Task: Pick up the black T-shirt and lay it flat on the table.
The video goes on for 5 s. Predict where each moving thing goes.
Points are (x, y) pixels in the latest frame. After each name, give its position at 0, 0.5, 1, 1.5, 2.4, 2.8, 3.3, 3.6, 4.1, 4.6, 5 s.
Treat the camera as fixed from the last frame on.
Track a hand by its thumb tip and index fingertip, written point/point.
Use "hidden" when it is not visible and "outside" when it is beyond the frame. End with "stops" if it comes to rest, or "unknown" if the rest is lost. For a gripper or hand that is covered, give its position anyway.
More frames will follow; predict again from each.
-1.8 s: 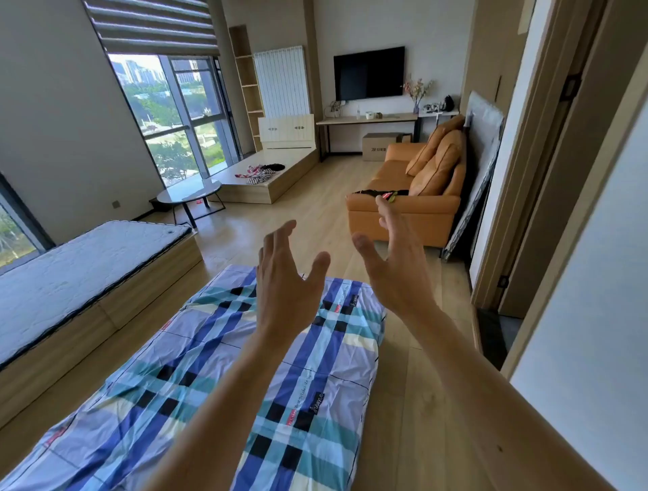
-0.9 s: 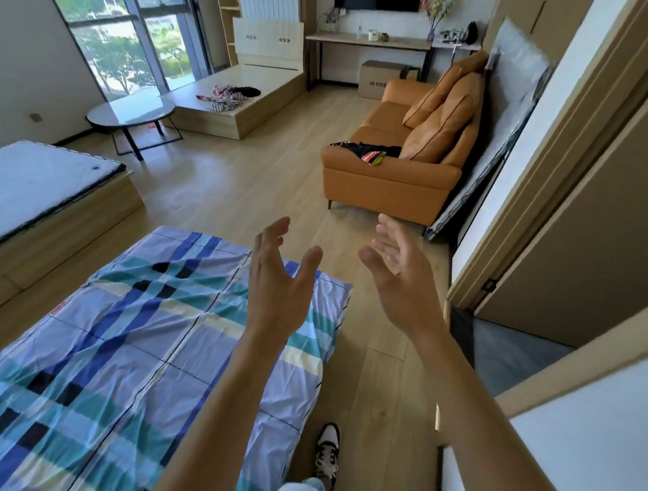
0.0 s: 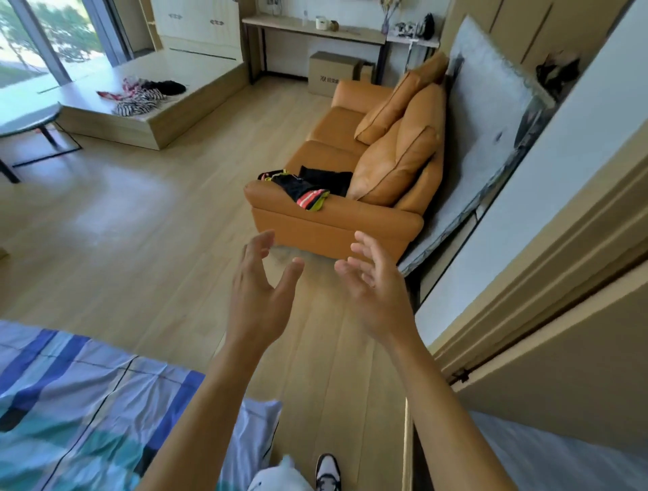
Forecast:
black T-shirt with red lettering: (307, 186) (307, 186) (307, 186) (307, 186) (295, 155) (221, 100) (161, 68) (143, 54) (147, 35) (153, 18) (178, 10)
left hand: (298, 255)/(276, 228) (303, 164)/(292, 156) (285, 130)/(279, 132) (286, 139)/(284, 143) (263, 136)/(263, 141) (207, 71)/(219, 75) (150, 32)/(153, 13) (133, 1)/outside outside outside outside
right hand: (338, 257)/(356, 227) (326, 160)/(335, 150) (298, 139)/(303, 137) (285, 169)/(294, 167) (269, 132)/(270, 138) (208, 66)/(208, 68) (167, 42)/(164, 27) (143, 28)/(138, 12) outside outside outside

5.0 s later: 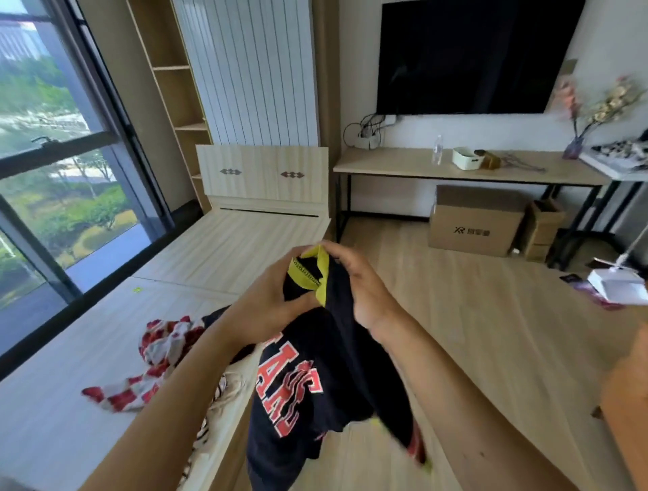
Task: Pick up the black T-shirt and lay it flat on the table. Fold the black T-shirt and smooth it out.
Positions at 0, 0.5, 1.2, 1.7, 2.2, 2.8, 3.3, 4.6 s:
black T-shirt with red lettering: (319, 370) (307, 245) (316, 165) (293, 151) (260, 142) (253, 137) (250, 160) (256, 267)
left hand: (329, 295)/(329, 259) (313, 157)/(317, 159) (285, 123)/(287, 120) (243, 122)/(247, 117) (241, 115)/(230, 114) (225, 119)/(225, 127) (218, 139)/(218, 147) (259, 271)/(245, 275)
right hand: (312, 270)/(301, 267) (321, 159)/(315, 159) (305, 110)/(307, 111) (285, 95)/(287, 97) (264, 100)/(262, 102) (254, 120)/(250, 119) (242, 134)/(243, 134) (263, 255)/(256, 252)

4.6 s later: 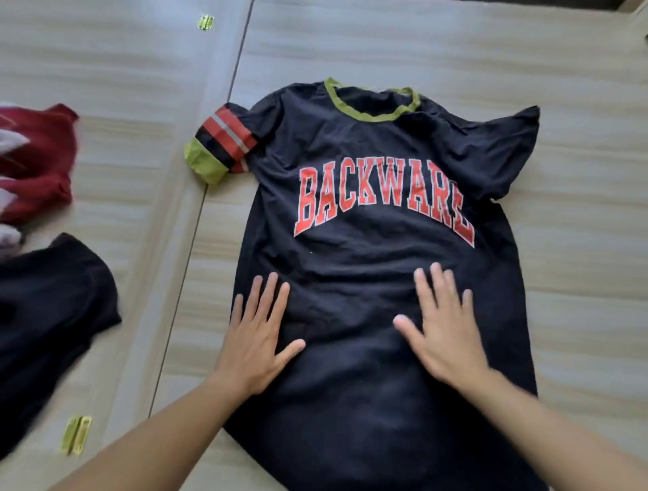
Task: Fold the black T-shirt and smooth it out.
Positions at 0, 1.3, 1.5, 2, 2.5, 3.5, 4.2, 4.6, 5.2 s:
black T-shirt with red lettering: (380, 283) (359, 231) (362, 223) (365, 231) (368, 237) (352, 218) (363, 234) (364, 236) (377, 231)
left hand: (302, 338)/(282, 285) (381, 257)/(357, 219) (381, 257)/(359, 218) (382, 255)/(358, 217) (386, 260)/(358, 219) (189, 133)/(173, 139) (312, 137)/(315, 134) (364, 193)/(346, 152) (390, 238)/(374, 195)
right hand: (402, 316)/(425, 275) (481, 158)/(494, 138) (475, 160)/(485, 139) (619, 168)/outside (374, 178)/(388, 152) (375, 175)/(392, 150) (391, 173)/(403, 143) (383, 162)/(395, 150) (554, 193)/(572, 203)

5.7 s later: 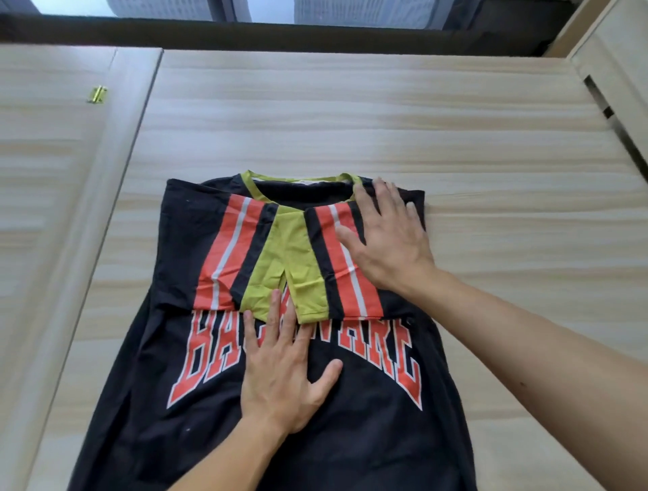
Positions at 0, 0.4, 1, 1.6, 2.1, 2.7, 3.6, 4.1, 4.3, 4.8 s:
black T-shirt with red lettering: (289, 349) (294, 348) (300, 349) outside outside outside outside outside outside outside
left hand: (336, 358)/(307, 304) (334, 354)/(307, 301) (249, 204)/(233, 182) (154, 220)/(149, 205) outside outside outside outside outside outside
right hand: (340, 230)/(360, 191) (341, 234)/(369, 199) (368, 223)/(384, 182) (390, 262)/(428, 262) outside outside outside outside outside outside

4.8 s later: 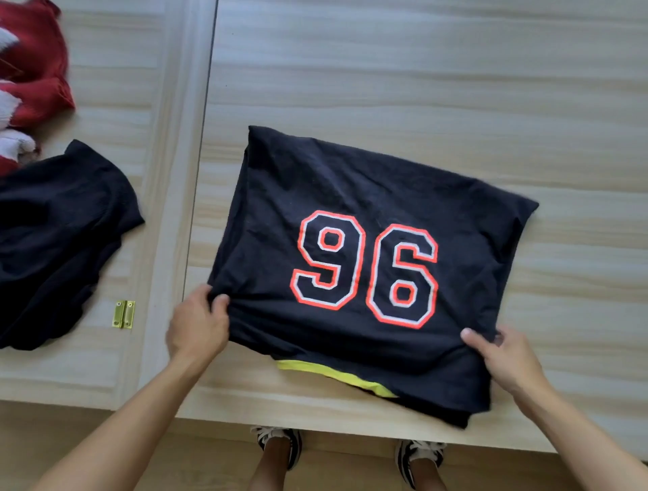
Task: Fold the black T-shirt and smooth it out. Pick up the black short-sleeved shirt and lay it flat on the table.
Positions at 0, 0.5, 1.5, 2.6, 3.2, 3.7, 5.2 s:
black T-shirt with red lettering: (364, 271) (358, 250) (346, 196) (329, 172) (609, 216) outside hidden
left hand: (212, 295)/(211, 296) (349, 221)/(336, 169) (245, 258)/(281, 249) (268, 192)/(233, 186) (521, 140)/(520, 120) (640, 288)/outside (43, 288)/outside
right hand: (460, 341)/(463, 343) (433, 303)/(445, 261) (472, 246)/(462, 241) (403, 161)/(447, 131) outside (646, 399)/outside (67, 221)/(88, 170)

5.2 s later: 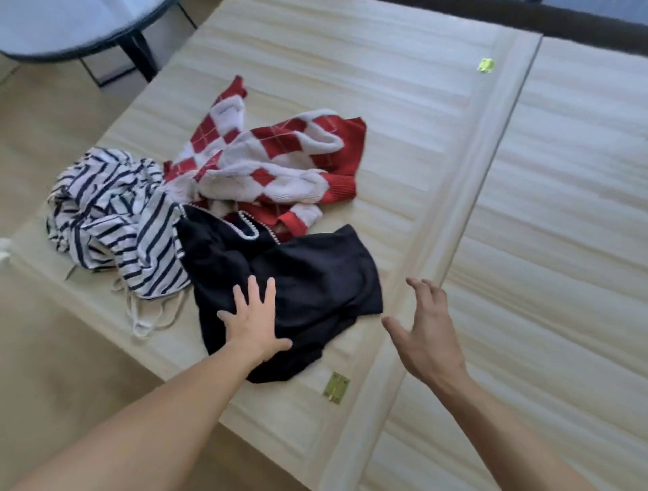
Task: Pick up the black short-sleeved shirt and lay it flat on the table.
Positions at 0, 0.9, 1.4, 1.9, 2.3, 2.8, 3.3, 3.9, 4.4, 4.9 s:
black collared short-sleeved shirt: (278, 289) (426, 365) (514, 363) outside outside outside hidden (615, 335) (576, 333) (594, 345)
left hand: (289, 336)/(269, 281) (360, 328)/(352, 356) (536, 361)/(559, 330) outside unknown
right hand: (383, 318)/(405, 279) (478, 409)/(467, 402) (635, 472)/outside outside unknown

